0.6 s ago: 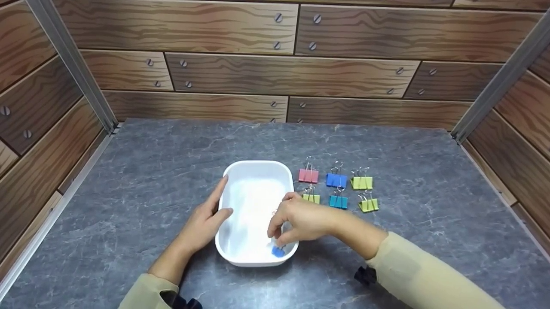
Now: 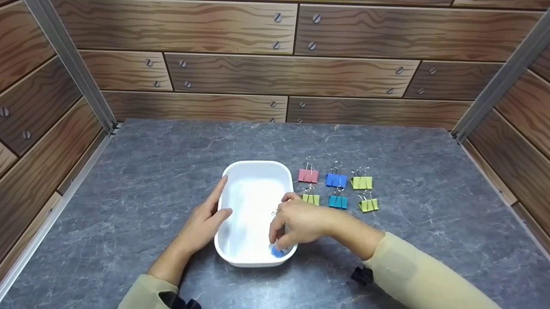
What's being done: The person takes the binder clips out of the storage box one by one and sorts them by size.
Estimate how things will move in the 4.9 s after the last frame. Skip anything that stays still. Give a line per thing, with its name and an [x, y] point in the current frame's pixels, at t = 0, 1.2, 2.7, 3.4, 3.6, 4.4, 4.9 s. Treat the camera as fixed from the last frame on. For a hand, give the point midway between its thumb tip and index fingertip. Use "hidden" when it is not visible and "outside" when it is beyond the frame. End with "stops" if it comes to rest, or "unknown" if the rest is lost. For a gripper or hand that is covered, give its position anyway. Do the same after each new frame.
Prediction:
small blue binder clip: [278, 251] [277, 252] [312, 203] [333, 218] [335, 221] [340, 225] [340, 226]
right hand: [284, 249] [284, 248] [318, 196] [340, 211] [342, 214] [346, 217] [346, 217]

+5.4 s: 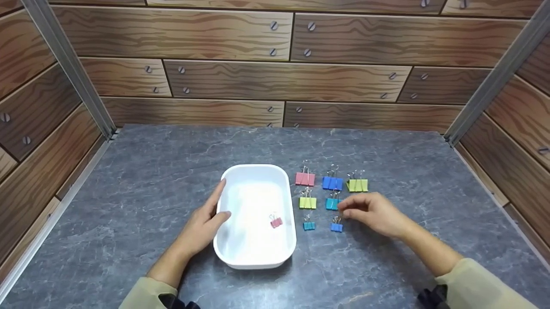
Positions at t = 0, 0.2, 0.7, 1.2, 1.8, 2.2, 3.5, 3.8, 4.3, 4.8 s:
small pink binder clip: [276, 222] [276, 222] [276, 222] [276, 222] [276, 222] [276, 222] [271, 220] [264, 212] [288, 201] [326, 205]
right hand: [346, 214] [347, 209] [324, 196] [284, 198] [277, 211] [278, 219] [275, 216] [272, 210] [297, 199] [333, 201]

